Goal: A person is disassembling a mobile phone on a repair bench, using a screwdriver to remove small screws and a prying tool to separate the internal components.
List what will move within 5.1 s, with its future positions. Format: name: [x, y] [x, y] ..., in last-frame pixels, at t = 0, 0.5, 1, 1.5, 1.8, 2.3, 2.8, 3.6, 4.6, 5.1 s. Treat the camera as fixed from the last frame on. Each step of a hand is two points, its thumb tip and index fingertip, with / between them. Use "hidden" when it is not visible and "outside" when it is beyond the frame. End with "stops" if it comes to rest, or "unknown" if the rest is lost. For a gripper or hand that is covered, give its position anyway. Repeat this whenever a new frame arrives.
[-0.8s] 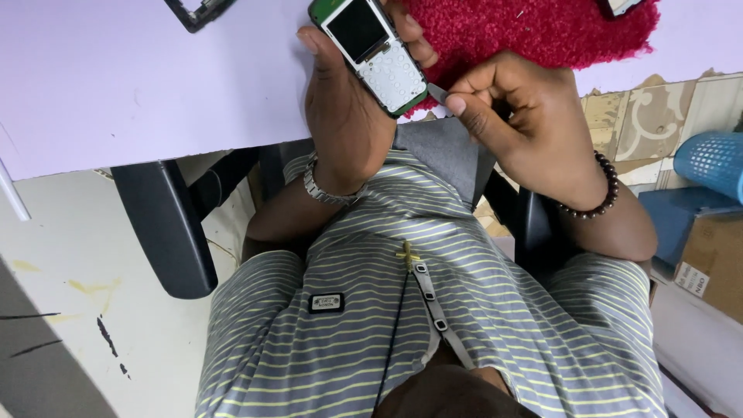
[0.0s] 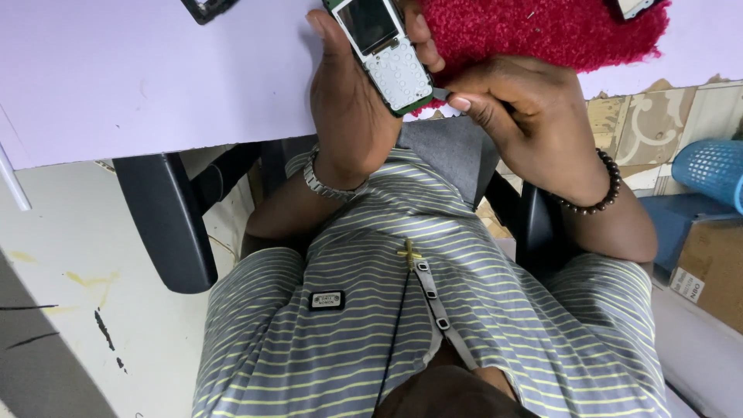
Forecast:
opened mobile phone with green circuit board: [381, 44] [371, 49] [359, 62] [364, 84] [356, 68] [352, 56] [401, 49] [443, 98] stops
thin metal prying tool: [446, 96] [443, 102] [419, 128] [415, 135] [414, 129] [413, 124] [493, 52] [515, 109] [495, 76] [495, 80]
left hand: [315, 19]/[416, 30] [303, 39]/[394, 23] [296, 87]/[384, 37] [300, 115]/[356, 39] [290, 96]/[375, 44] [286, 79]/[367, 32] [362, 109]/[339, 15] [447, 122]/[444, 64] [455, 118]/[453, 69] [443, 106]/[453, 85]
right hand: [454, 100]/[446, 94] [445, 105]/[446, 112] [418, 123]/[417, 130] [414, 130]/[414, 136] [412, 121]/[418, 131] [412, 116]/[414, 126] [492, 64]/[490, 65] [498, 113]/[488, 112] [504, 87]/[502, 95] [500, 84]/[492, 94]

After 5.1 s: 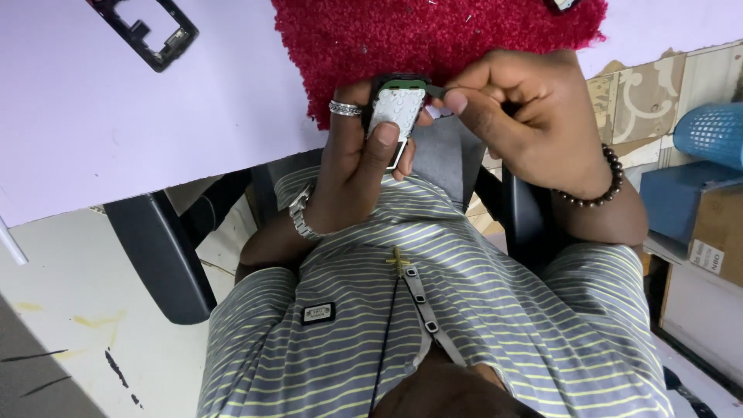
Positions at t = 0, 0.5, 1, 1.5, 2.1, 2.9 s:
opened mobile phone with green circuit board: [394, 123] [393, 127] [380, 124] [380, 126] [324, 90] [346, 97]
thin metal prying tool: [441, 94] [436, 106] [427, 98] [427, 100] [396, 132] [397, 128]
left hand: [390, 127]/[401, 105] [371, 128]/[397, 104] [332, 90]/[423, 133] [344, 86]/[417, 129] [277, 77]/[359, 84] [341, 104]/[328, 78]
right hand: [446, 98]/[442, 107] [441, 102]/[433, 120] [439, 96]/[430, 105] [437, 94]/[431, 99] [410, 142]/[413, 145] [409, 141]/[410, 141]

